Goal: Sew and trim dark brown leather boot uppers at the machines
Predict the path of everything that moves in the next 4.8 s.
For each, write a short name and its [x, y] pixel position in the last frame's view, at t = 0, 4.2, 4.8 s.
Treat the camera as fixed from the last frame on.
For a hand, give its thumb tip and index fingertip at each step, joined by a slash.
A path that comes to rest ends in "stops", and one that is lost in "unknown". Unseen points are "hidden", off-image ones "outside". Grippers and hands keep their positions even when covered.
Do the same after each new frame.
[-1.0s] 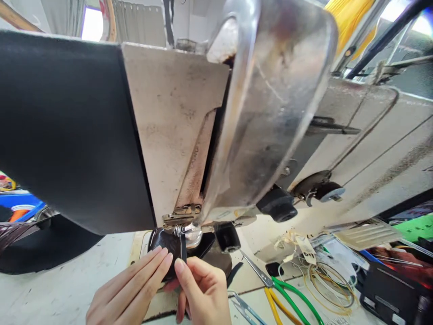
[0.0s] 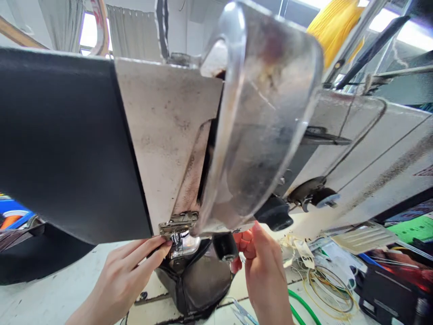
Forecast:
dark brown leather boot upper: [193, 278] [180, 275] [176, 276]
left hand: [153, 256]/[168, 249] [157, 254]/[169, 247] [163, 252]/[167, 245]
right hand: [246, 219]/[230, 249] [183, 266]/[181, 292] [185, 263]/[198, 262]

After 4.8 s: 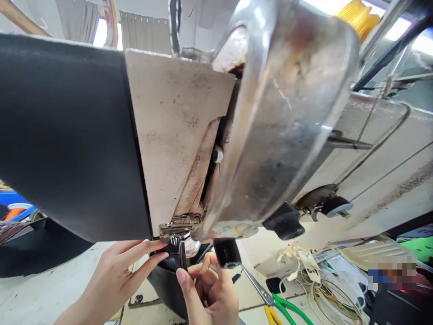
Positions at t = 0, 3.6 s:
dark brown leather boot upper: [173, 280] [193, 280]
left hand: [162, 254]/[165, 247] [190, 258]/[194, 267]
right hand: [183, 267]/[197, 267] [197, 249]/[189, 257]

